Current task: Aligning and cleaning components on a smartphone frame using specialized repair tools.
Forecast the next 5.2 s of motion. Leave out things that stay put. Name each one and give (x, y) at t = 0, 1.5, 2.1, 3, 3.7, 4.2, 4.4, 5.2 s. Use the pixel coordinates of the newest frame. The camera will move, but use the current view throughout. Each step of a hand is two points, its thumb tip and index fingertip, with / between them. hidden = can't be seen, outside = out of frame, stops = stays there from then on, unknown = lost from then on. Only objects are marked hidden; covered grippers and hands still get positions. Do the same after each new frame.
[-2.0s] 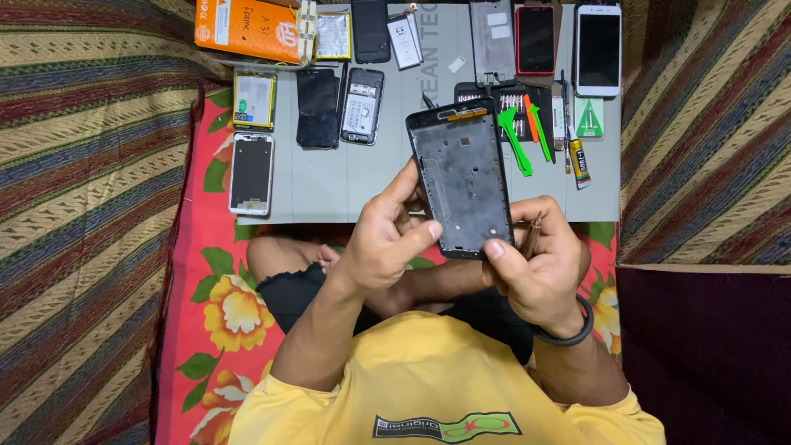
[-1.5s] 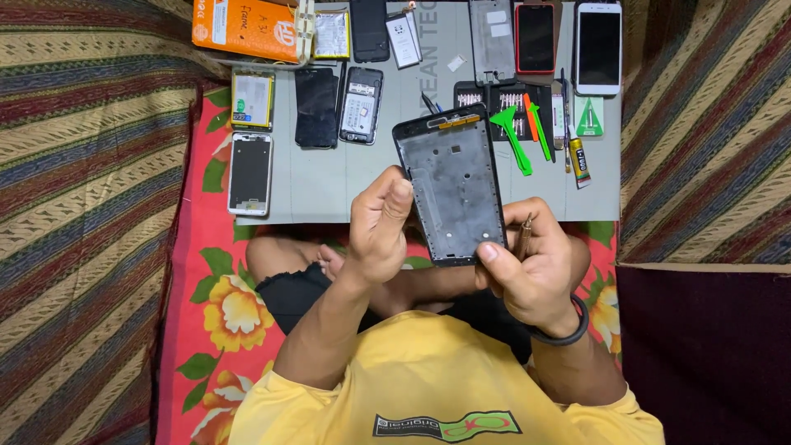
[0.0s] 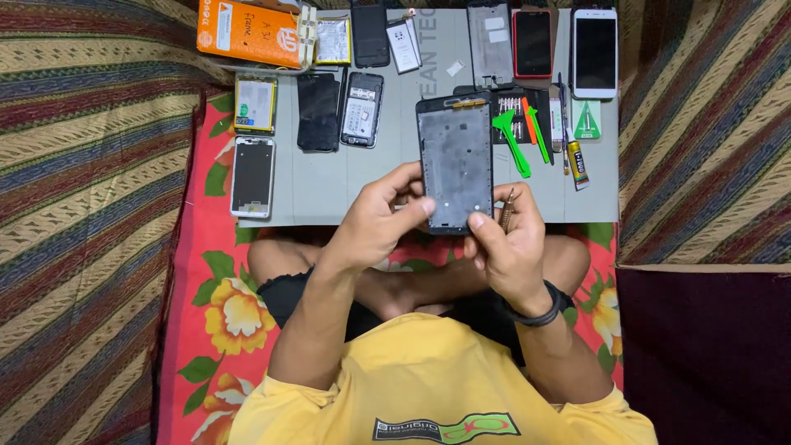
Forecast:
black smartphone frame with grey metal plate: (456, 164) (456, 166) (479, 162) (459, 169) (456, 158) (460, 157) (453, 163) (421, 177)
gold precision screwdriver: (507, 213) (500, 224) (511, 215) (493, 229) (494, 213) (499, 206) (503, 207) (518, 221)
left hand: (432, 204)/(440, 175) (419, 167)/(429, 176) (388, 157)/(398, 192) (427, 157)/(425, 154) (373, 142)/(376, 160) (328, 75)/(296, 41) (408, 142)/(399, 106) (420, 173)/(417, 170)
right hand: (478, 214)/(485, 200) (465, 220)/(473, 211) (499, 208)/(496, 199) (466, 215)/(474, 206) (470, 205)/(473, 196) (480, 202)/(482, 193) (484, 200)/(480, 191) (488, 220)/(483, 207)

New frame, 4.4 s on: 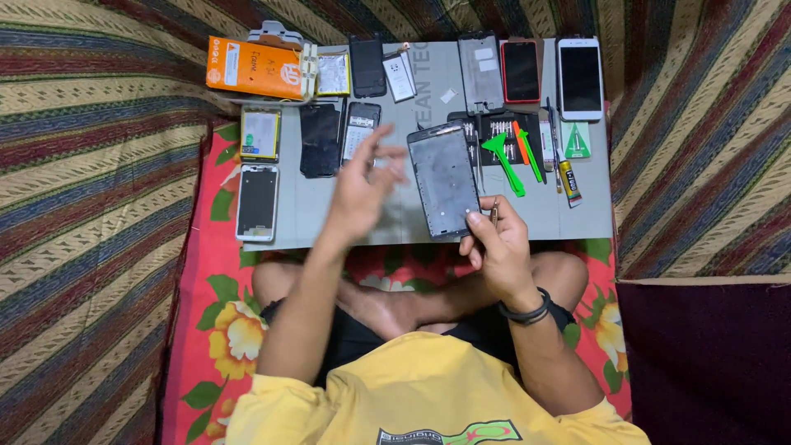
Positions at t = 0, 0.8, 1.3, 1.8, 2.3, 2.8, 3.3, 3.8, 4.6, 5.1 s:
black smartphone frame with grey metal plate: (444, 180) (412, 194) (412, 196) (406, 192) (405, 197) (406, 198) (395, 200) stops
gold precision screwdriver: (493, 220) (507, 231) (514, 242) (510, 249) (508, 248) (486, 205) (445, 187) (453, 184) (492, 162) (483, 167)
left hand: (399, 163)/(390, 130) (410, 190)/(406, 188) (408, 192)/(403, 187) (406, 192)/(398, 177) (410, 204)/(400, 181) (382, 196)/(370, 178) (369, 213)/(357, 201) (356, 209)/(346, 200) (403, 219)/(392, 186) (403, 217)/(391, 187)
right hand: (475, 214)/(470, 206) (477, 233)/(473, 221) (482, 230)/(483, 232) (481, 237)/(490, 227) (473, 242)/(487, 228) (459, 203)/(467, 194) (434, 193)/(435, 184) (440, 186)/(439, 177) (488, 171)/(490, 156) (501, 158)/(503, 146)

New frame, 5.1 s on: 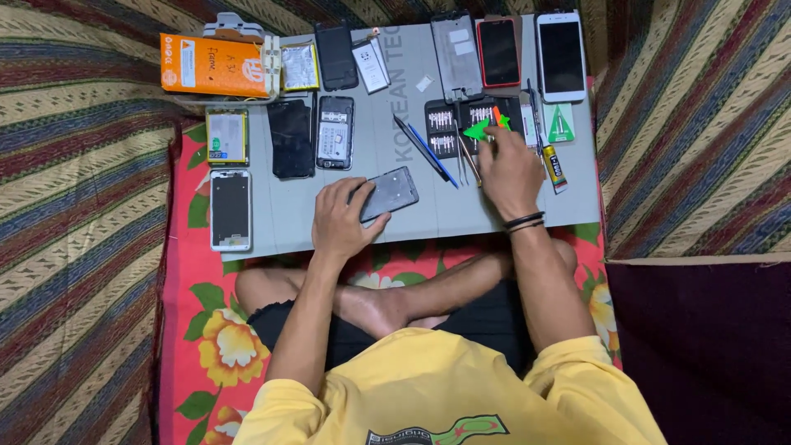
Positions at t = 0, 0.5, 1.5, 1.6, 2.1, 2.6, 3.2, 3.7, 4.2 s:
metal tweezers: (459, 143) (459, 143) (474, 145) (455, 160) (441, 176) (430, 186) stops
right hand: (485, 147)/(487, 135) (474, 181)/(476, 175) (455, 162)/(458, 148) (444, 169)/(446, 159) (422, 175)/(426, 170) (413, 176)/(417, 182) stops

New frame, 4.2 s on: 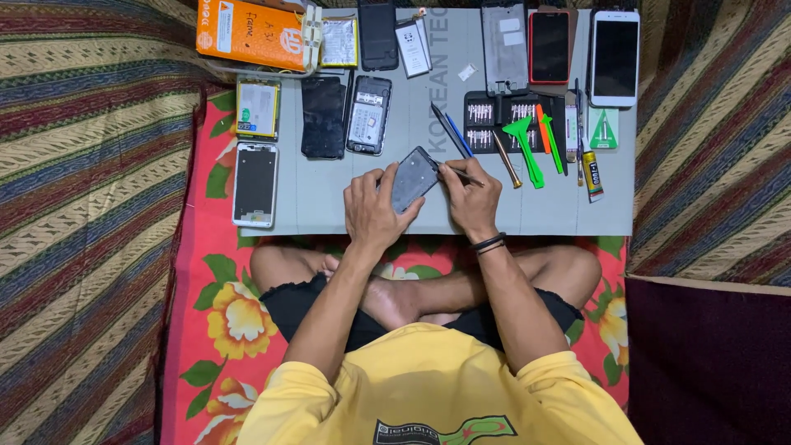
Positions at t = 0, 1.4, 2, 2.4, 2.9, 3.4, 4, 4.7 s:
left hand: (423, 198)/(397, 163) (422, 198)/(395, 164) (424, 197)/(395, 163) (422, 158)/(426, 152) (427, 155)/(428, 153) stops

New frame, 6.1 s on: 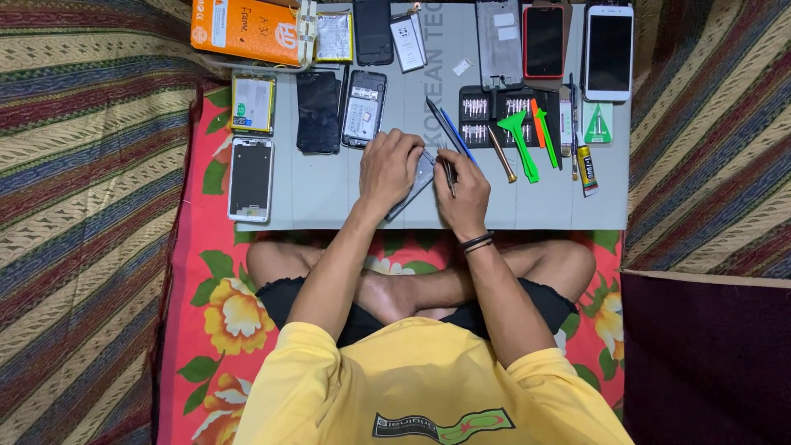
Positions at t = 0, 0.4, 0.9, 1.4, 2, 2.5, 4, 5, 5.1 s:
left hand: (421, 147)/(420, 146) (418, 146)/(418, 144) (408, 138)/(409, 148) (288, 40)/(284, 46) (287, 28)/(281, 52) (401, 163)/(404, 147) (404, 169)/(403, 163) stops

